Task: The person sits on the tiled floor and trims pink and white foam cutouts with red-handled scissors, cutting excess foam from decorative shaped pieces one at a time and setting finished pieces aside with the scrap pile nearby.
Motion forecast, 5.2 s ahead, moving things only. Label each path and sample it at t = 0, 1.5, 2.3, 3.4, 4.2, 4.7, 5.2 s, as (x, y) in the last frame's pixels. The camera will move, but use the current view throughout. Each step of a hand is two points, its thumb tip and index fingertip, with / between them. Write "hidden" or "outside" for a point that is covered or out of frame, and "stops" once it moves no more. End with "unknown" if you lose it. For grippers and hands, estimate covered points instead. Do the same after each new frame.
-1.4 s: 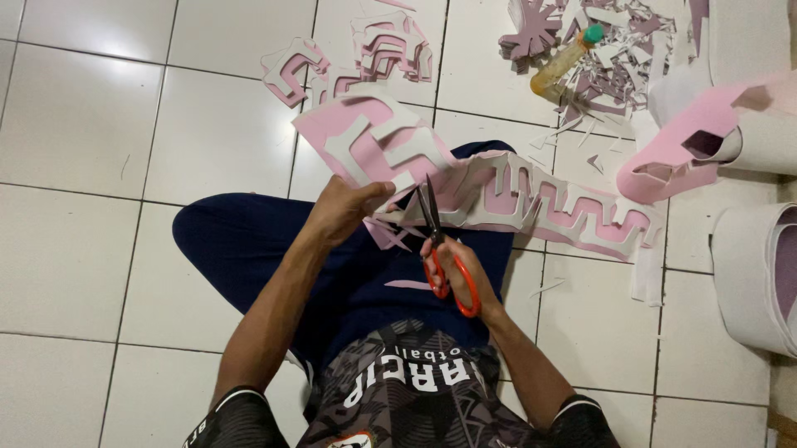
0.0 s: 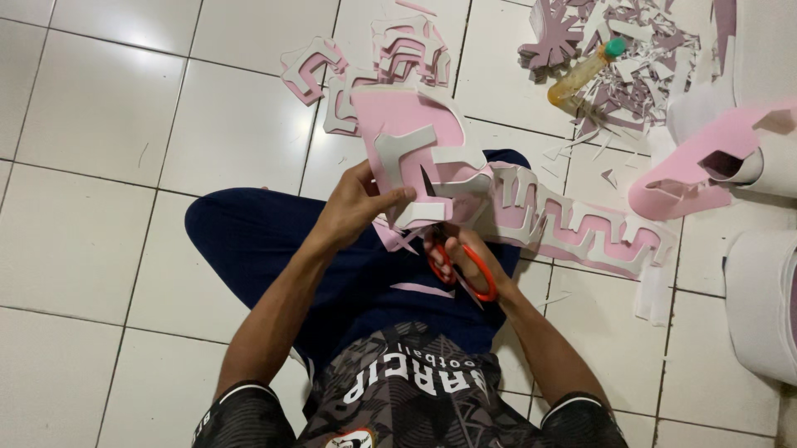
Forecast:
red-handled scissors: (447, 243) (408, 240) (454, 219) (427, 252) (475, 259) (436, 247) (417, 233)
long pink and white foam strip: (517, 205) (479, 200) (484, 198) (504, 204) stops
U-shaped pink and white foam cutout: (401, 152) (351, 153) (340, 156) (398, 182) (441, 203) (343, 152) (336, 165)
left hand: (409, 195)/(409, 174) (345, 208)/(340, 184) (319, 152)/(332, 154) (387, 198)/(388, 187) (442, 239)/(413, 216) (367, 167)/(365, 159) (369, 160)/(371, 165)
right hand: (454, 241)/(428, 251) (413, 247)/(405, 265) (445, 215)/(437, 222) (419, 254)/(415, 269) (487, 258)/(457, 264) (422, 256)/(424, 251) (404, 240)/(402, 234)

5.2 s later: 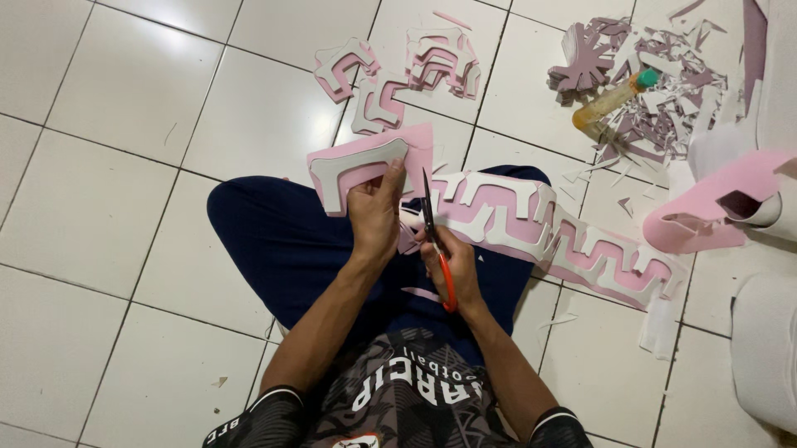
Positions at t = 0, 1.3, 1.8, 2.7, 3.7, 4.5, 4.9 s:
red-handled scissors: (435, 241) (440, 236) (443, 242) (439, 238) (445, 244) (467, 239) (429, 179)
U-shaped pink and white foam cutout: (364, 165) (369, 171) (380, 165) (392, 196) (382, 230) (352, 100) (342, 87)
left hand: (396, 164)/(397, 169) (402, 183)/(402, 187) (401, 206)/(399, 157) (410, 200)/(409, 195) (394, 207)/(396, 180) (351, 125)/(364, 132) (377, 123)/(345, 95)
right hand: (421, 247)/(419, 241) (434, 241)/(421, 242) (445, 251)/(421, 249) (432, 241)/(431, 262) (433, 248)/(436, 262) (454, 237)/(452, 249) (415, 176)/(419, 192)

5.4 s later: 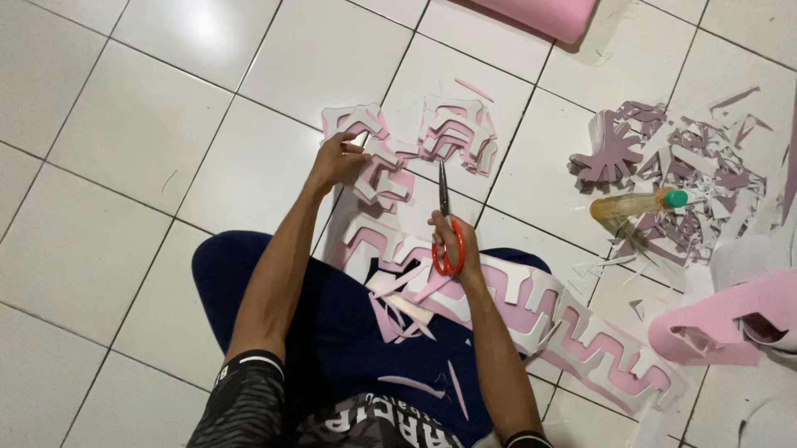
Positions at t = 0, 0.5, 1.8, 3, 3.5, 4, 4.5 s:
red-handled scissors: (446, 218) (439, 199) (431, 206) (425, 208) (423, 208) (514, 202) (486, 195)
U-shaped pink and white foam cutout: (351, 128) (309, 136) (399, 173) hidden hidden hidden hidden
small stack of pink and white cutouts: (371, 127) (371, 127) (371, 127) (348, 123) (313, 119) stops
small stack of pink and white cutouts: (385, 182) (385, 182) (387, 201) (351, 132) hidden hidden hidden
left hand: (374, 156)/(359, 132) (292, 127)/(288, 125) (399, 192)/(375, 167) (350, 134)/(316, 102) (366, 123)/(343, 87) (462, 144)/(460, 119) (401, 124)/(375, 117)
right hand: (436, 212)/(430, 226) (417, 198)/(439, 192) (416, 205)/(431, 203) (410, 207)/(430, 204) (409, 210)/(428, 199) (505, 187)/(506, 191) (476, 177)/(479, 180)

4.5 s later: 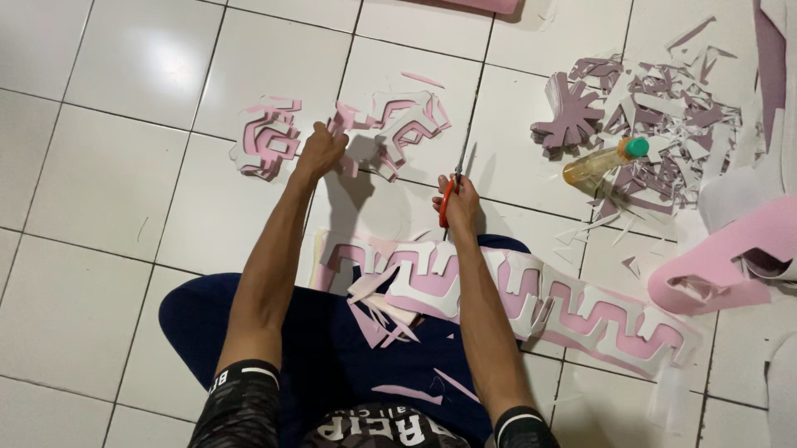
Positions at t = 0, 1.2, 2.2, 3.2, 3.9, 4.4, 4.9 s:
red-handled scissors: (455, 184) (446, 182) (444, 180) (453, 181) (505, 298) (495, 319) (492, 316)
long pink and white foam strip: (504, 292) (504, 292) (504, 292) (504, 292) (493, 274) (496, 283) (495, 280)
U-shaped pink and white foam cutout: (344, 259) (344, 259) (344, 259) (344, 259) (357, 239) (359, 218) (350, 215)
small stack of pink and white cutouts: (265, 141) (265, 141) (265, 141) (245, 137) (256, 131) stops
large stack of pink and white cutouts: (401, 126) (403, 131) (397, 173) (251, 124) stops
left hand: (354, 131)/(329, 129) (406, 164)/(370, 138) (393, 167)/(384, 148) (296, 153)/(264, 118) (382, 247)/(368, 249) (374, 222)/(372, 223) (372, 205)/(381, 207)
right hand: (439, 168)/(446, 170) (430, 172)/(438, 171) (431, 177)/(439, 176) (440, 182)/(451, 177) (489, 302)/(491, 288) (478, 311)/(475, 307) (474, 309)/(470, 306)

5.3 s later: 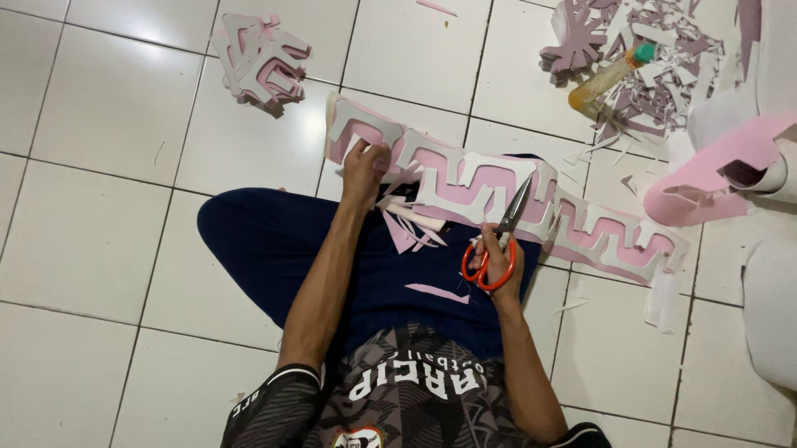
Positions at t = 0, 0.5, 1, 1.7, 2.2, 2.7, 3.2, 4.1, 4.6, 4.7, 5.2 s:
red-handled scissors: (503, 234) (472, 252) (458, 271) (466, 282) (468, 277) (465, 271) (462, 271) (422, 262) (421, 253) (421, 252) (425, 239)
long pink and white foam strip: (504, 195) (507, 195) (505, 197) (515, 201) (518, 204) (515, 201) (523, 204) (511, 200) stops
U-shaped pink and white foam cutout: (364, 133) (356, 157) (351, 162) (346, 156) (346, 158) (339, 158) (361, 161) (360, 188) (361, 197) stops
left hand: (384, 142)/(383, 138) (378, 163)/(373, 163) (373, 158)/(371, 162) (374, 152)/(371, 147) (370, 154)/(370, 153) (363, 157)/(362, 152) (376, 164)/(377, 164) (385, 182)/(384, 194) (386, 189)/(388, 201) (387, 189)/(387, 202) (388, 196)/(387, 213)
right hand: (487, 228)/(481, 227) (456, 255)/(453, 250) (458, 269)/(441, 278) (460, 278)/(449, 291) (463, 274)/(450, 285) (462, 269)/(448, 279) (457, 271)/(445, 279) (413, 266)/(402, 259) (418, 256)/(407, 260) (418, 255)/(410, 265) (424, 240)/(413, 253)

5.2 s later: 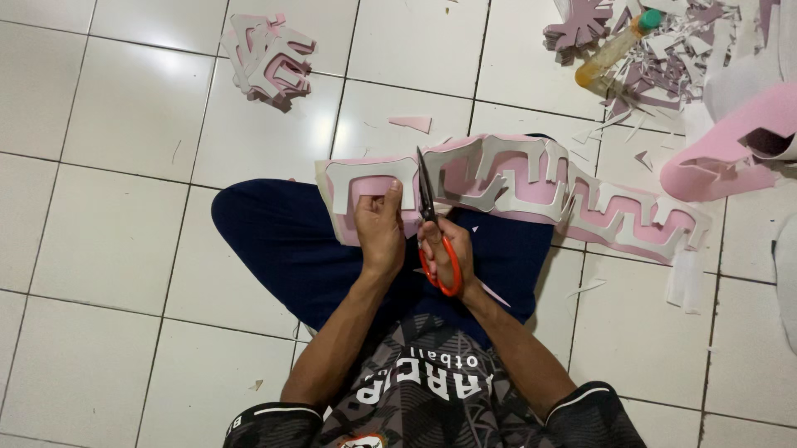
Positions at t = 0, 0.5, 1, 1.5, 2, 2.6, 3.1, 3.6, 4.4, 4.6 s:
red-handled scissors: (432, 224) (429, 222) (437, 230) (437, 229) (449, 231) (451, 226) (442, 235) (433, 232) (438, 229) (457, 210)
long pink and white foam strip: (517, 179) (544, 187) stops
U-shaped pink and white foam cutout: (370, 187) (354, 171) (369, 155) (378, 163) (401, 188) (397, 201) (375, 206) (379, 219) (367, 228) (353, 159)
left hand: (394, 183)/(394, 199) (388, 177)/(384, 180) (395, 194)/(390, 170) (395, 180)/(393, 169) (410, 186)/(410, 173) (395, 176)/(400, 169) (391, 197)/(382, 190) (398, 208)/(386, 201) (386, 233)/(386, 224) (358, 139)/(352, 129)
right hand: (431, 224)/(421, 239) (424, 232)/(414, 234) (437, 240)/(420, 236) (435, 243)/(426, 251) (438, 235)/(435, 250) (449, 231)/(430, 233) (440, 245)/(427, 246) (431, 245)/(415, 242) (440, 239)/(446, 255) (457, 211)/(449, 231)

